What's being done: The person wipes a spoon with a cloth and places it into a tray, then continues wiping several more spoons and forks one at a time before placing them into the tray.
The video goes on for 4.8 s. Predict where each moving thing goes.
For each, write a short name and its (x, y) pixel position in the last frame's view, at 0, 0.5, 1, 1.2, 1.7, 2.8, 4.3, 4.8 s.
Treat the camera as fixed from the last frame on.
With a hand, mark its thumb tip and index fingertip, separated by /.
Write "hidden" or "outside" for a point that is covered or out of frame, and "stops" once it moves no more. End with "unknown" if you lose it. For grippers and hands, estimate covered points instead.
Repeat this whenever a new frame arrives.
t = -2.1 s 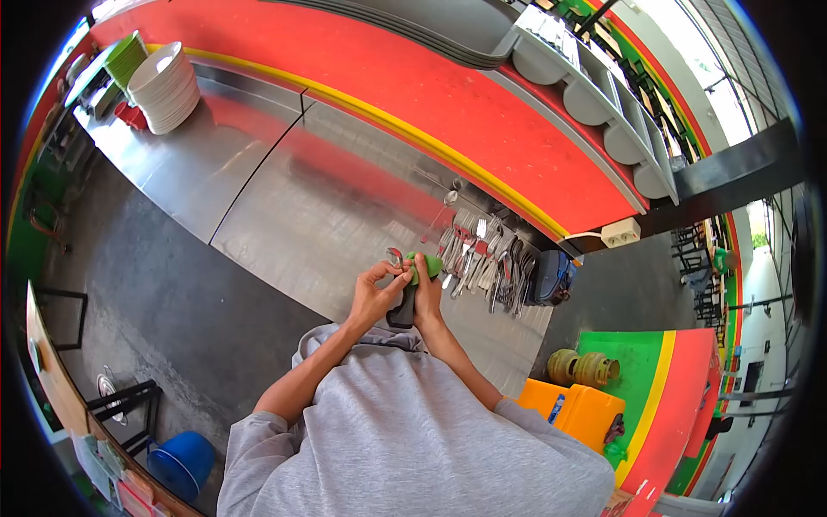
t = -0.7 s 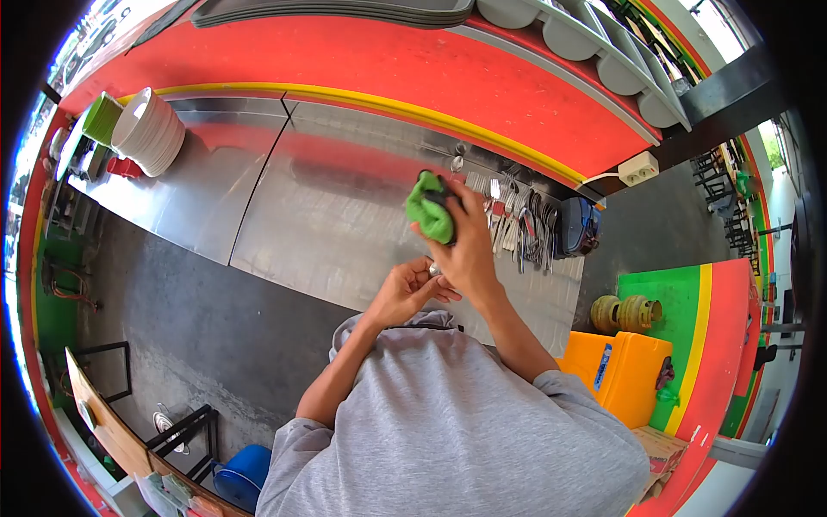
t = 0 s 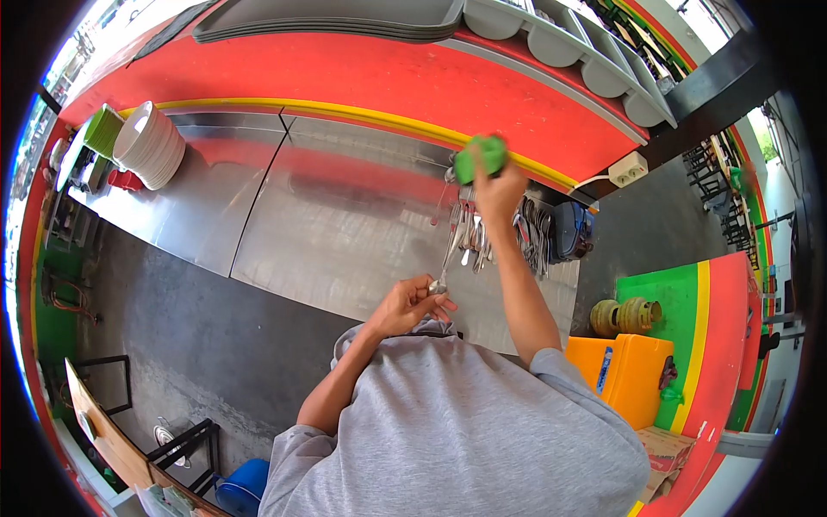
green and gray cloth: (478, 159) (436, 244) (448, 211) (447, 199) (442, 253) (511, 306) (609, 121) (618, 51)
metal spoon: (446, 262) (433, 275) (444, 258) (440, 251) (431, 270) (459, 299) (593, 68) (586, 14)
left hand: (441, 292)/(443, 295) (442, 291)/(442, 292) (439, 288)/(438, 289) (436, 280)/(437, 282) (424, 287)/(426, 292) (443, 338)/(441, 342) (586, 43)/(586, 37) (558, 8)/outside
right hand: (474, 149)/(485, 150) (422, 241)/(441, 220) (426, 206)/(447, 204) (426, 193)/(444, 191) (467, 225)/(444, 222) (517, 279)/(506, 272) (601, 103)/(601, 98) (603, 38)/(604, 37)

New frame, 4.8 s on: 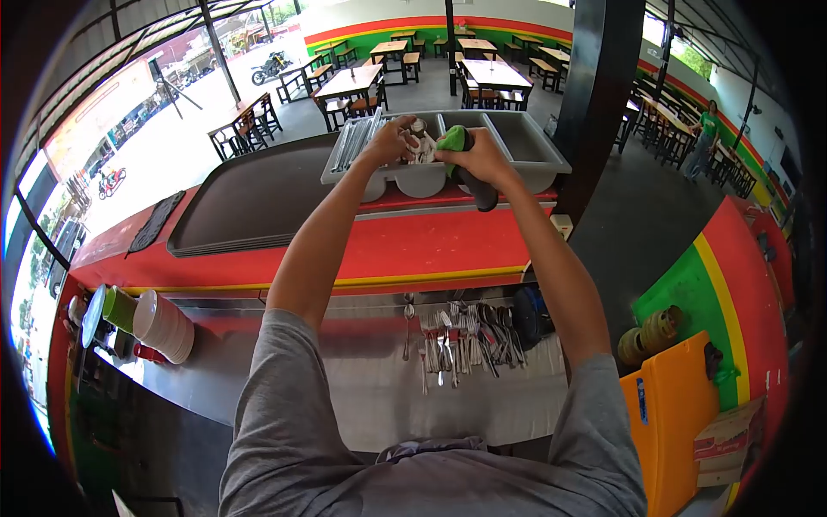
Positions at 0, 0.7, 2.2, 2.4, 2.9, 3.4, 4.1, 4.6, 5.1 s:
green and gray cloth: (461, 155) (450, 153) (452, 151) (450, 150) (448, 150) (422, 292) (424, 384) (428, 402) (428, 415)
metal spoon: hidden hidden hidden hidden hidden hidden (403, 339) (383, 348) (387, 378)
left hand: (405, 141)/(415, 122) (412, 146)/(413, 129) (410, 142)/(418, 135) (413, 143)/(420, 128) (394, 317)/(391, 312) (408, 342)/(402, 344) (401, 358)/(397, 363) (383, 365)/(384, 371) (382, 393)/(386, 397)
right hand: (439, 157)/(445, 149) (431, 156)/(443, 152) (431, 155)/(446, 155) (431, 154)/(446, 153) (433, 152)/(451, 148) (407, 289)/(413, 284) (413, 373)/(418, 372) (418, 388)/(422, 388) (442, 398)/(440, 400)

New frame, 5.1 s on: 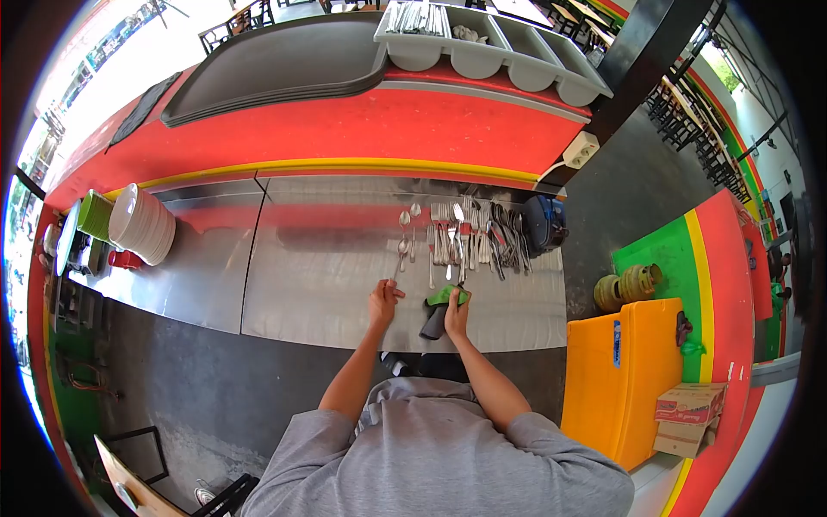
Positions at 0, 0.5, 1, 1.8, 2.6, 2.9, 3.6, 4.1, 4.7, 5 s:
green and gray cloth: (439, 308) (423, 310) (427, 305) (450, 299) (441, 301) (439, 303) (441, 301) (448, 294) (458, 282) (462, 280)
metal spoon: (398, 264) (421, 287) (410, 281) (442, 287) (445, 288) (444, 291) (446, 286) (450, 283) (454, 288) (458, 290)
left hand: (392, 280)/(394, 286) (408, 314)/(407, 318) (406, 302)/(407, 311) (433, 300)/(434, 308) (426, 317)/(426, 321) (426, 321)/(424, 325) (428, 318)/(428, 322) (444, 312)/(441, 323) (458, 302)/(455, 315) (461, 300)/(458, 312)
right hand: (458, 289)/(452, 293) (420, 294)/(429, 293) (435, 293)/(433, 287) (470, 279)/(446, 288) (442, 304)/(440, 290) (441, 305)/(439, 293) (443, 302)/(441, 290) (449, 292)/(446, 285) (461, 274)/(459, 271) (467, 270)/(463, 269)

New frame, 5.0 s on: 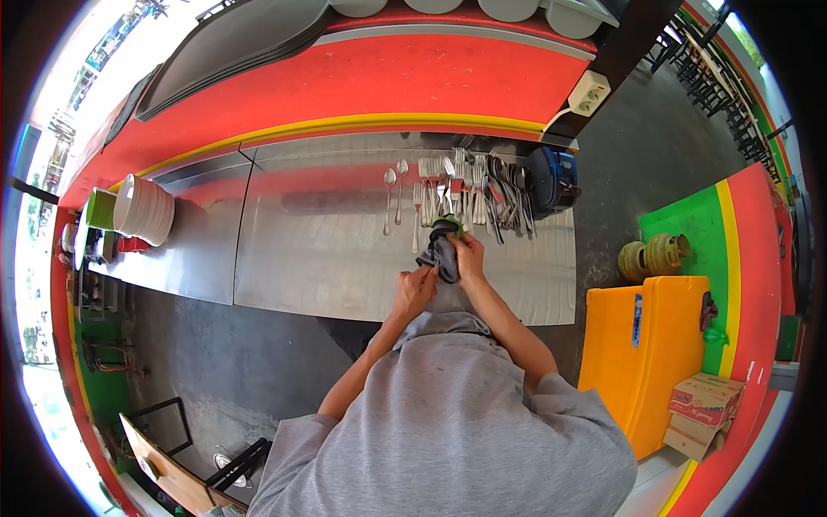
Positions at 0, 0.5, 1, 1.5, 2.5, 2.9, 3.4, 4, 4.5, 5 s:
green and gray cloth: (445, 246) (453, 256) (459, 251) (452, 254) (463, 247) (451, 247) (453, 249) (443, 247) (442, 255) (444, 248)
metal spoon: (437, 257) (447, 270) (453, 267) (442, 268) (449, 267) (433, 249) (428, 250) (430, 273) (435, 276) (437, 273)
left hand: (437, 269)/(435, 283) (446, 283)/(443, 297) (451, 280)/(448, 294) (438, 287)/(435, 301) (440, 284)/(437, 298) (427, 284)/(427, 300) (424, 287)/(423, 302) (427, 298)/(434, 295) (430, 295)/(434, 298) (432, 287)/(434, 295)
right hand: (450, 234)/(446, 233) (459, 244)/(453, 240) (470, 234)/(464, 235) (458, 241)/(453, 232) (486, 228)/(476, 238) (463, 236)/(457, 235) (467, 242)/(465, 226) (473, 250)/(461, 239) (446, 256)/(445, 244) (452, 245)/(451, 237)

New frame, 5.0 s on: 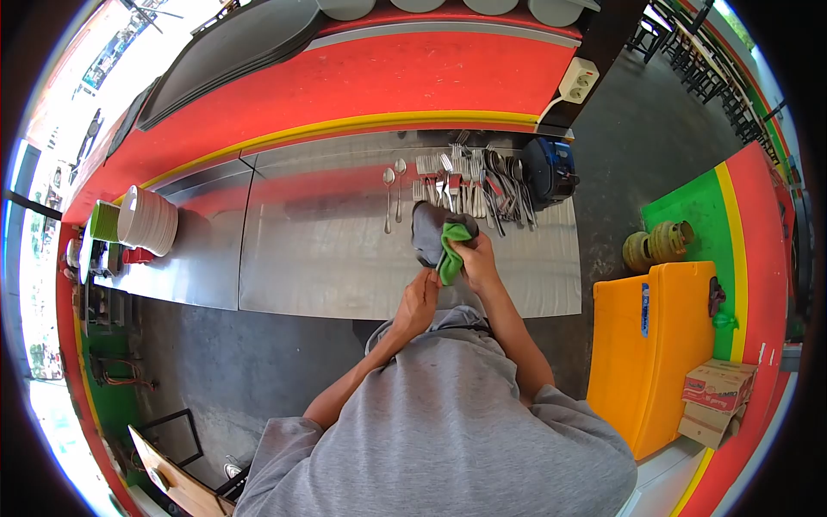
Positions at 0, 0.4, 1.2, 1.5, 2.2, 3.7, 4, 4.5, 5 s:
green and gray cloth: (443, 239) (456, 244) (451, 251) (465, 253) (466, 255) (437, 257) (441, 258) (426, 263) (357, 263)
metal spoon: (438, 264) (450, 263) (453, 271) (454, 274) hidden hidden (411, 273) (375, 256) (342, 281)
left hand: (433, 278)/(436, 286) (444, 275)/(446, 285) (440, 286)/(440, 294) (447, 286)/(447, 295) (453, 281)/(452, 290) (416, 284)/(416, 297) (394, 286)/(395, 299) (361, 283)/(367, 302) (329, 297)/(334, 306)
right hand: (451, 235)/(450, 228) (472, 223)/(463, 242) (458, 248)/(457, 250) (475, 234)/(467, 250) (480, 238)/(471, 256) (452, 239)/(441, 259) (448, 242)/(447, 251) (463, 257)/(445, 248) (361, 256)/(360, 256)

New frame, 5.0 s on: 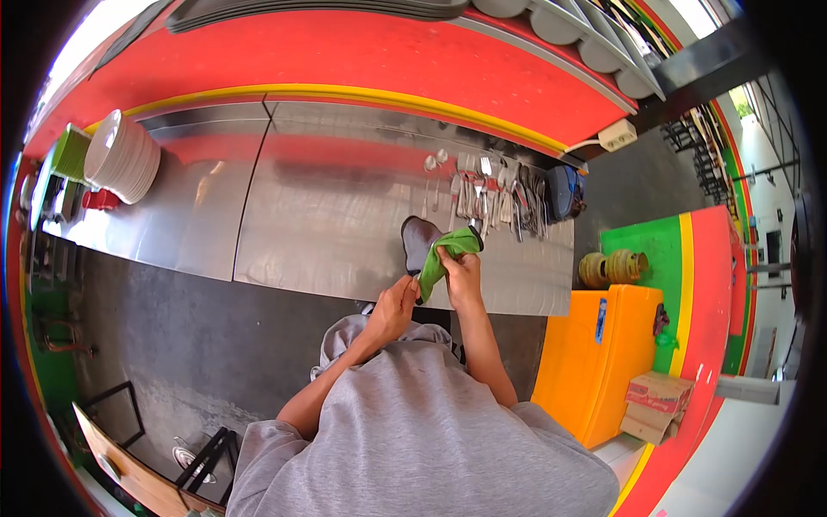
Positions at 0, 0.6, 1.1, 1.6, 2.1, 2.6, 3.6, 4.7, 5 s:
green and gray cloth: (437, 251) (389, 234) (401, 213) (369, 239) (346, 253) (345, 271) (353, 274) (356, 300) (362, 306)
metal spoon: (423, 268) (384, 243) (392, 245) (370, 268) (357, 285) (346, 271) (325, 242) (312, 274) (307, 273)
left hand: (414, 284)/(412, 293) (372, 269)/(382, 288) (381, 269)/(385, 278) (374, 282)/(380, 295) (362, 300)/(371, 310) (360, 302)/(365, 307) (312, 293)/(314, 291) (316, 278)/(335, 284) (309, 273)/(331, 278)
right hand: (444, 245)/(440, 245) (413, 219)/(399, 221) (417, 183)/(408, 192) (366, 221)/(361, 218) (344, 222)/(341, 229) (343, 264)/(344, 269) (345, 271)/(348, 278) (352, 307)/(355, 305) (357, 311)/(358, 310)

